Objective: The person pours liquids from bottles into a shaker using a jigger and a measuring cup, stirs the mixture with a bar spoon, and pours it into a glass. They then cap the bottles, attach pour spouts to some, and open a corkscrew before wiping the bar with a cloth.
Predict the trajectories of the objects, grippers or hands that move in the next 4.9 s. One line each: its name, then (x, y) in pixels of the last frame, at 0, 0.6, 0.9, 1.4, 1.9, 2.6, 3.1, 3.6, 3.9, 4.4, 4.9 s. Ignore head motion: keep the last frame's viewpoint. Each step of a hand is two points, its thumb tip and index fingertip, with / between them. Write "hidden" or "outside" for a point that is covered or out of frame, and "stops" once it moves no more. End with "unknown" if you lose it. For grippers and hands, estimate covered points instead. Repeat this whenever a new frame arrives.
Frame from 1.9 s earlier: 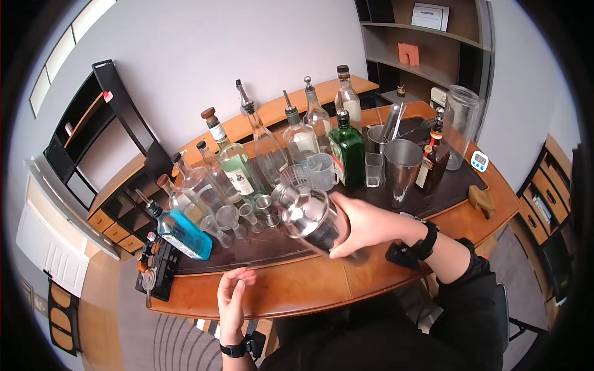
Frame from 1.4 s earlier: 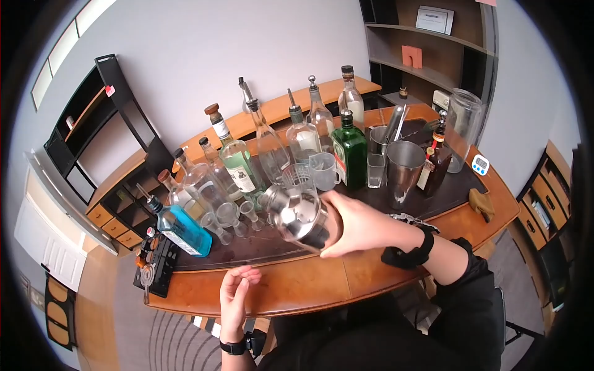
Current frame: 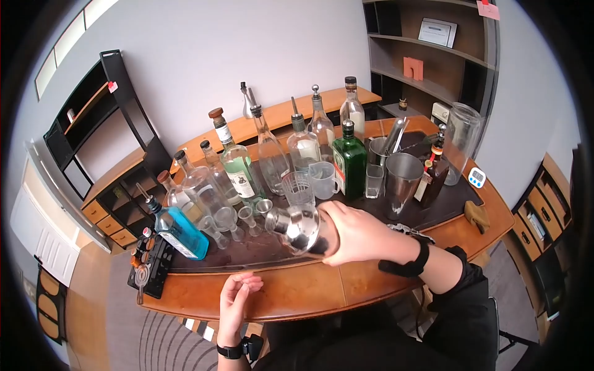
stainless steel cocktail shaker: (304, 231) (280, 250) (278, 262) (256, 238) (258, 237) (270, 240) (246, 248) (182, 265) (221, 249) (309, 219) (333, 212)
left hand: (246, 284)/(249, 275) (291, 293)/(263, 243) (299, 307)/(291, 260) (271, 268)/(256, 225) (275, 255)/(245, 219) (287, 273)/(254, 232) (258, 262)/(236, 228) (200, 281)/(166, 257) (239, 269)/(208, 237) (322, 240)/(297, 210) (301, 211)/(307, 197)
right hand: (327, 260)/(321, 209) (297, 287)/(285, 230) (310, 291)/(285, 233) (335, 219)/(326, 192) (344, 204)/(335, 187) (342, 211)/(329, 201) (342, 210)/(331, 200) (342, 210)/(331, 203) (344, 210)/(334, 202) (339, 242)/(324, 206) (336, 239)/(340, 191)

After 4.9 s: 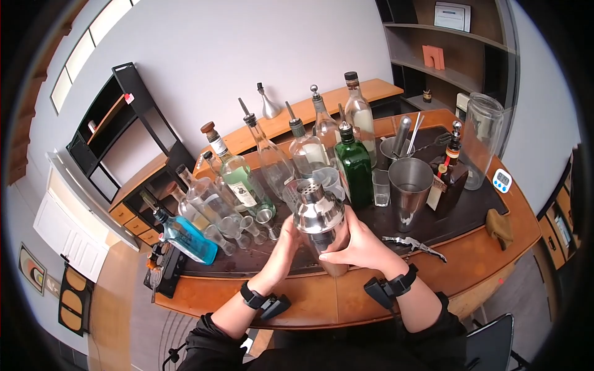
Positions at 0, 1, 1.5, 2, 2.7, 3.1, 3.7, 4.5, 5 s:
stainless steel cocktail shaker: (323, 228) (345, 207) (350, 213) (317, 217) (321, 203) (311, 190) (289, 190) (291, 195) (292, 196)
ribbed clear glass tumbler: (294, 193) (303, 218) (306, 231) stops
left hand: (284, 229)/(301, 209) (317, 228)/(296, 209) (258, 247)/(263, 233) (197, 237)/(211, 237) (191, 240)/(204, 240) stops
right hand: (323, 259)/(333, 204) (335, 231)/(352, 191) (344, 245)/(363, 186) (332, 246)/(318, 191) (342, 217)/(300, 185) (339, 205)/(283, 178) (304, 186)/(266, 182) (306, 192)/(268, 187) (307, 195)/(268, 189)

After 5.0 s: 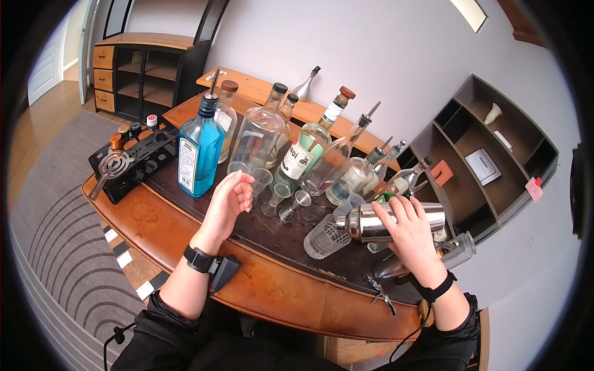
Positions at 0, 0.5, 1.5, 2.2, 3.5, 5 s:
stainless steel cocktail shaker: (390, 222) (390, 224) (335, 249) (222, 175) (366, 164) (336, 183)
right hand: (397, 228)/(379, 203) (396, 237)/(380, 204) (337, 292)/(354, 240) (381, 247)/(389, 234) (336, 261)/(354, 231) (341, 251)/(350, 232)

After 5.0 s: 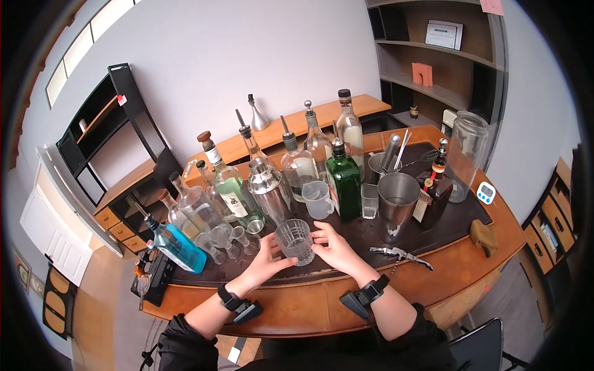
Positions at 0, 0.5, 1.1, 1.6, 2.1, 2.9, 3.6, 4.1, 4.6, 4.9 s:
ribbed clear glass tumbler: (295, 242) (303, 231) (313, 229) stops
left hand: (296, 259)/(279, 235) (315, 243)/(296, 219) (318, 240)/(305, 217) (231, 234)/(235, 243) (216, 234)/(224, 247) (216, 234)/(223, 249) (207, 233)/(214, 247) stops
right hand: (312, 247)/(315, 223) (320, 230)/(326, 209) (334, 220)/(332, 211) (333, 222)/(328, 218) (331, 225)/(324, 222) (329, 226)/(322, 224) (330, 181)/(349, 153) (328, 176)/(351, 152) (324, 175)/(348, 149) (323, 175)/(338, 140)

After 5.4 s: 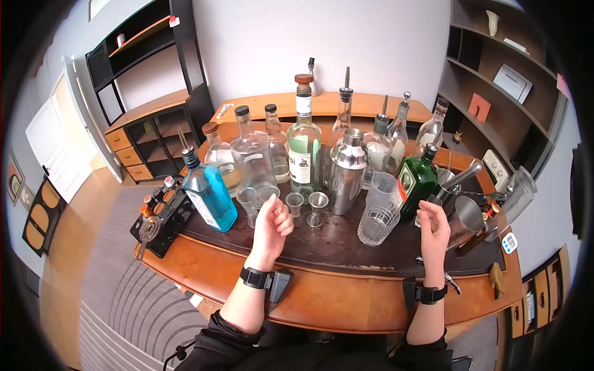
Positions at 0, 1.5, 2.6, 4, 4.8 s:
pale green Bacardi bottle with white label: (304, 154) (297, 102) (331, 282) (350, 292) (362, 293)
brown wooden bottle stopper: (303, 79) outside (339, 204) (410, 235) (442, 235)
left hand: (272, 195)/(277, 212) (311, 89)/(270, 45) (352, 315)/(323, 254) (358, 322)/(336, 265) (368, 322)/(355, 263)
right hand: (423, 213)/(422, 203) (421, 219)/(421, 213) (432, 220)/(412, 220) (356, 257)/(397, 259) (397, 271)/(386, 247)

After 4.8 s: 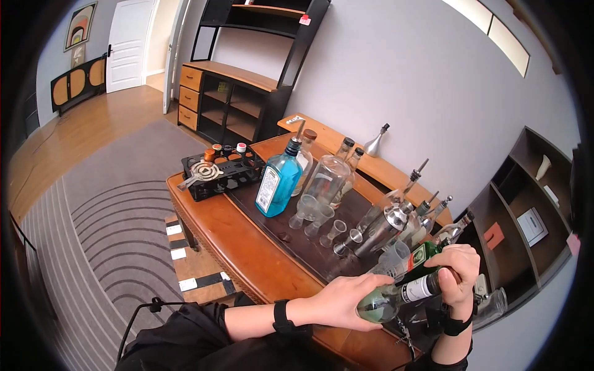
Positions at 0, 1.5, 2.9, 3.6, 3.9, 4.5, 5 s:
pale green Bacardi bottle with white label: (382, 302) (369, 294) (369, 294) (369, 294) (369, 294) (369, 294) (340, 277)
brown wooden bottle stopper: (449, 276) (383, 322) hidden hidden hidden hidden hidden
left hand: (377, 325)/(391, 278) (362, 349)/(378, 326) (255, 157)/(252, 149) (255, 153)/(251, 151) (261, 127)/(259, 121) (337, 329)/(345, 255) (331, 303)/(321, 251)
right hand: (435, 273)/(430, 263) (373, 332)/(376, 298) (410, 282)/(404, 280) (405, 283)/(402, 280) (405, 283)/(403, 280) (404, 285)/(400, 282) (414, 286)/(412, 284)

